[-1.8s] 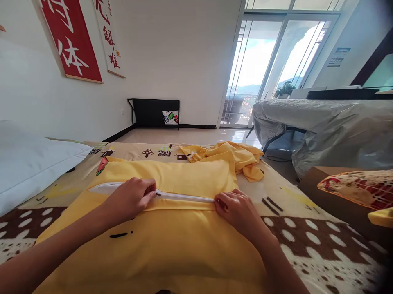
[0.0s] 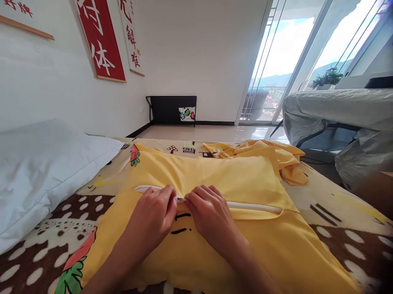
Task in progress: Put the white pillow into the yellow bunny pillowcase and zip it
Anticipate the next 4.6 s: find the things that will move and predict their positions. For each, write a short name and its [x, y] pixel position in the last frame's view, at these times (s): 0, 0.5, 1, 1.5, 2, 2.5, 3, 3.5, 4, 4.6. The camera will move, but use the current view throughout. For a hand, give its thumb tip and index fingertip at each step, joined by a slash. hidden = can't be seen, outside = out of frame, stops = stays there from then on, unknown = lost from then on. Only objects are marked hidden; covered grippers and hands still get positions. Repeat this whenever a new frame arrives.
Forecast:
pillow in yellow bunny pillowcase: [203, 216] [213, 216] [209, 215] stops
left hand: [175, 195]/[172, 205] [154, 197]/[149, 207] [138, 195]/[136, 206] [130, 195]/[126, 205] [136, 200]/[133, 207] [136, 198]/[133, 203] [128, 197]/[125, 202] [131, 196]/[128, 200] [129, 198]/[125, 205] [127, 195]/[125, 202]
right hand: [188, 197]/[187, 207] [192, 202]/[194, 215] stops

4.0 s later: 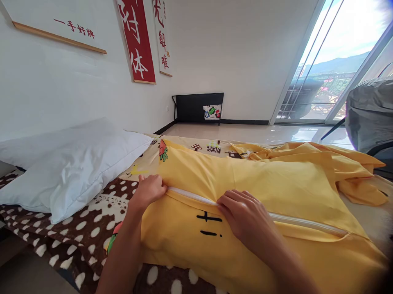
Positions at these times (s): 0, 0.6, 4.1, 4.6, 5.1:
pillow in yellow bunny pillowcase: [241, 215] [240, 213] [237, 241] [238, 240] [238, 250]
left hand: [161, 187]/[159, 192] [160, 184]/[158, 189] [135, 215]/[131, 222] [133, 247]/[136, 240] [127, 224]/[127, 218]
right hand: [221, 203]/[222, 213] [221, 200]/[222, 210] outside unknown

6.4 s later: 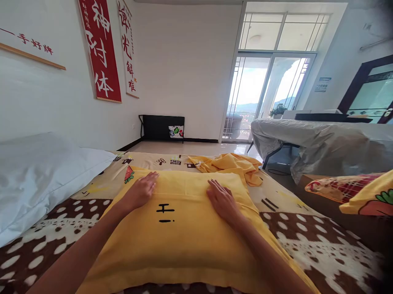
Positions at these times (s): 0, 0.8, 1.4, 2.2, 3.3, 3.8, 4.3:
pillow in yellow bunny pillowcase: [183, 220] [185, 232] [186, 218] [184, 220] [183, 220] [183, 216] [183, 216]
right hand: [210, 190]/[209, 181] [214, 180]/[214, 183] [237, 182]/[236, 179] [229, 192]/[227, 187] [239, 212]/[237, 199] [246, 237]/[243, 212] [216, 261]/[214, 218]

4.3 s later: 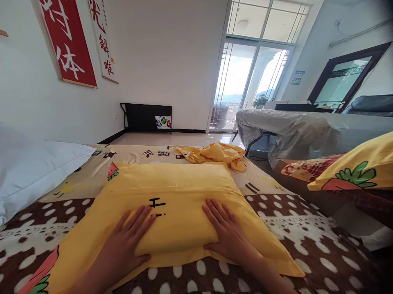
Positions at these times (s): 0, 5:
pillow in yellow bunny pillowcase: [173, 208] [169, 196]
left hand: [150, 251]/[155, 216] [164, 178]/[169, 167]
right hand: [206, 246]/[204, 207] [175, 178]/[176, 164]

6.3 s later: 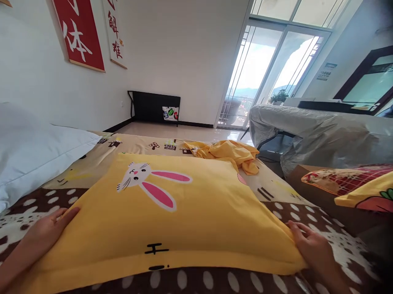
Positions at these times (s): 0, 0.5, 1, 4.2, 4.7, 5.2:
pillow in yellow bunny pillowcase: [175, 206] [173, 207] [173, 208] hidden [173, 214] [178, 201]
right hand: [287, 222]/[285, 227] [277, 231]/[273, 235] [222, 228]/[228, 196] unknown

